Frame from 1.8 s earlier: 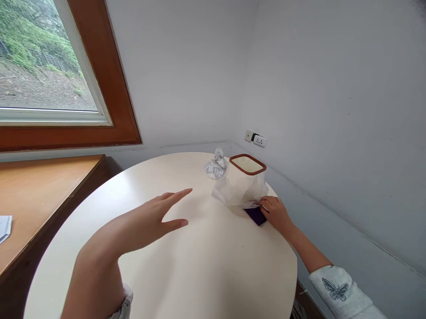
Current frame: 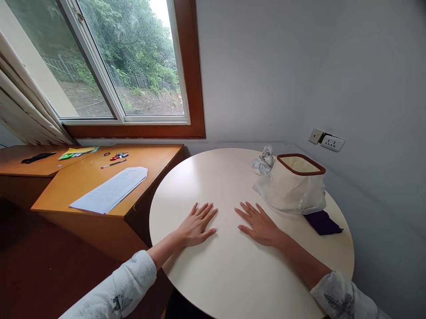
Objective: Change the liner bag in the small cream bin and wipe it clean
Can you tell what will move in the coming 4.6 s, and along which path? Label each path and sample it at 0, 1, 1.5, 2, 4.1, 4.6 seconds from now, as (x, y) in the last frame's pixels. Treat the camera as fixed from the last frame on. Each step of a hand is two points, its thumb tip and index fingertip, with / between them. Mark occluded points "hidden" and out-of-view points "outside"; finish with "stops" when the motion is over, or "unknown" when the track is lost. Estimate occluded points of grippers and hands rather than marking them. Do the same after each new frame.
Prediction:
brown bin rim ring: (301, 164) (301, 164) (301, 164) (301, 164) (231, 154) (245, 144)

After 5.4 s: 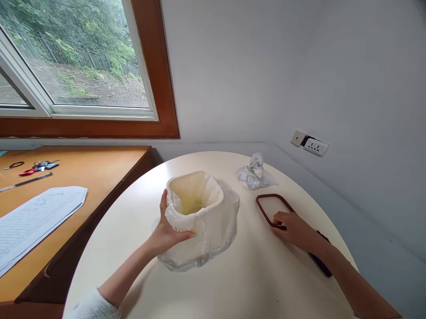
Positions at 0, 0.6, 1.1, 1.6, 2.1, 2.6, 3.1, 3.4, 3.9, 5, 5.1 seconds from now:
small cream bin: (196, 214) (197, 238) stops
brown bin rim ring: (276, 211) (290, 223) stops
translucent white liner bag: (200, 230) (198, 228) (195, 222) (196, 193) (194, 200) (196, 184) (180, 170) (190, 156) (145, 141) (148, 214) (157, 219)
right hand: (274, 226)/(281, 232) (249, 201)/(259, 212) (236, 199)/(239, 202) (265, 171)/(258, 167) (279, 171)/(278, 174) (260, 190)/(262, 192) (232, 146)/(228, 155) (168, 195)/(159, 176) (170, 207)/(177, 159) (192, 162)/(168, 159) (194, 159)/(168, 155)

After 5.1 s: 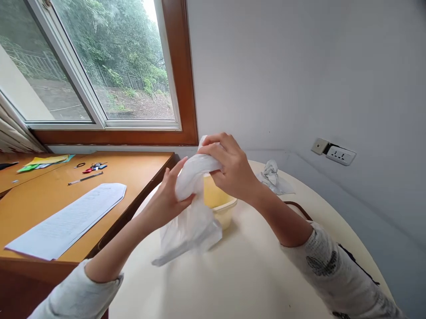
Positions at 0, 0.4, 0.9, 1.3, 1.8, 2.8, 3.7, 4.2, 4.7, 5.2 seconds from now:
small cream bin: (219, 207) (219, 207) (219, 207) (210, 196) (213, 177) stops
brown bin rim ring: (295, 213) (295, 213) (295, 213) (295, 213) (295, 213) (217, 243) (207, 217) stops
translucent white liner bag: (190, 202) (160, 205) (159, 227) (163, 225) (151, 224) stops
knotted white plastic bag: (272, 179) (272, 179) (272, 179) (272, 179) (272, 179) (272, 179) (272, 179) (272, 179) (266, 181) (261, 182)
left hand: (195, 194)/(183, 159) (157, 198)/(175, 179) (168, 210)/(176, 194) (178, 214)/(183, 201) (185, 209)/(189, 205) (197, 230)/(191, 240) (197, 234)/(200, 236) (203, 245)/(201, 248) (214, 253)/(209, 258) (215, 253)/(214, 258)
right hand: (215, 162)/(198, 158) (224, 156)/(224, 144) (228, 218)/(220, 197) (218, 201)/(223, 200) (232, 200)/(231, 185) (216, 271)/(213, 269) (194, 231)/(196, 234) (244, 224)/(242, 226) (274, 178)/(280, 183) (270, 179)/(279, 185)

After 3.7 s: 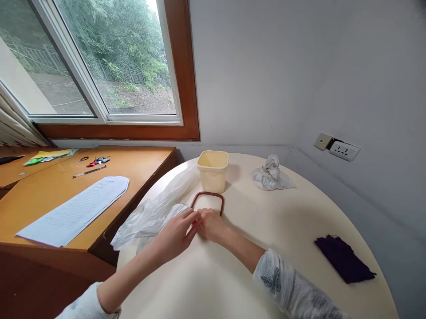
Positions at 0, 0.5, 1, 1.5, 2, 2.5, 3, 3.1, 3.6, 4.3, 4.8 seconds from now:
knotted white plastic bag: (270, 175) (270, 175) (266, 173) (262, 174) (262, 173) (264, 173) (262, 174) (262, 174) (264, 176) stops
left hand: (197, 224)/(200, 226) (203, 234)/(202, 238) (214, 242)/(209, 247) (214, 242)/(214, 247) stops
right hand: (195, 222)/(197, 225) (244, 216)/(242, 217) (274, 171)/(280, 176) (270, 172)/(279, 178) (272, 172)/(281, 179) (274, 168)/(278, 168) (268, 178)/(268, 165) (267, 179)/(267, 166) (269, 179)/(271, 173) stops

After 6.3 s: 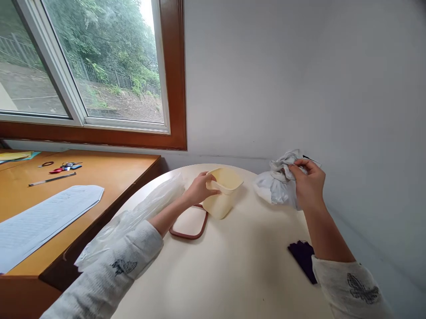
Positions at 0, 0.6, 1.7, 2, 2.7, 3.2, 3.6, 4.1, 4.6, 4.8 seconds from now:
small cream bin: (222, 192) (231, 219) (231, 218) (227, 219) (227, 225) stops
knotted white plastic bag: (280, 182) (237, 182) (237, 194) (236, 195) (235, 196) (238, 192) (237, 193) (234, 195) (231, 197) (229, 201)
left hand: (221, 192)/(216, 183) (223, 217)/(225, 203) (223, 204)/(220, 210) (222, 204)/(219, 211) (225, 201)/(224, 204) (236, 199)/(234, 187) (229, 189)/(233, 188) (234, 190)/(232, 183) (224, 189)/(230, 173) (224, 189)/(230, 190)
right hand: (289, 165)/(294, 164) (257, 158)/(261, 156) (247, 178)/(250, 176) (246, 178)/(248, 176) (241, 180)/(244, 178) (244, 176)/(246, 174) (246, 173)/(244, 165) (241, 183)/(237, 174) (241, 186)/(238, 192) (241, 186)/(243, 192)

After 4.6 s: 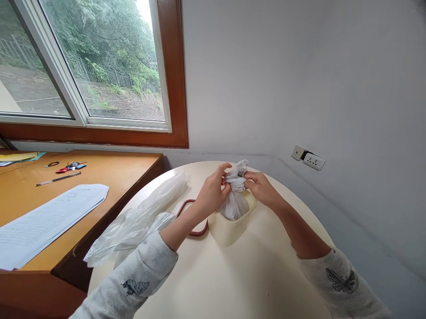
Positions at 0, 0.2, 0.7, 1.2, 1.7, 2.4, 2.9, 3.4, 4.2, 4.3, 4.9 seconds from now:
knotted white plastic bag: (234, 193) (232, 197) (232, 199) (233, 200) (232, 200) (231, 201) (232, 203) (229, 200) (231, 196) (232, 194) (227, 182)
left hand: (227, 185)/(233, 169) (227, 185)/(233, 187) (231, 187)/(233, 181) (232, 182)/(235, 182) (230, 179)/(232, 179) (230, 183)/(230, 180) (232, 187)/(233, 187) (221, 180)/(222, 174) (223, 175)/(225, 171) (220, 174)/(220, 173) (213, 159)/(212, 168)
right hand: (244, 182)/(241, 188) (244, 182)/(246, 187) (243, 178)/(240, 181) (246, 181)/(244, 184) (245, 179)/(243, 180) (244, 180)/(241, 181) (243, 181)/(241, 182) (237, 189)/(233, 170) (239, 177)/(238, 178) (243, 171)/(240, 175) (245, 161)/(244, 155)

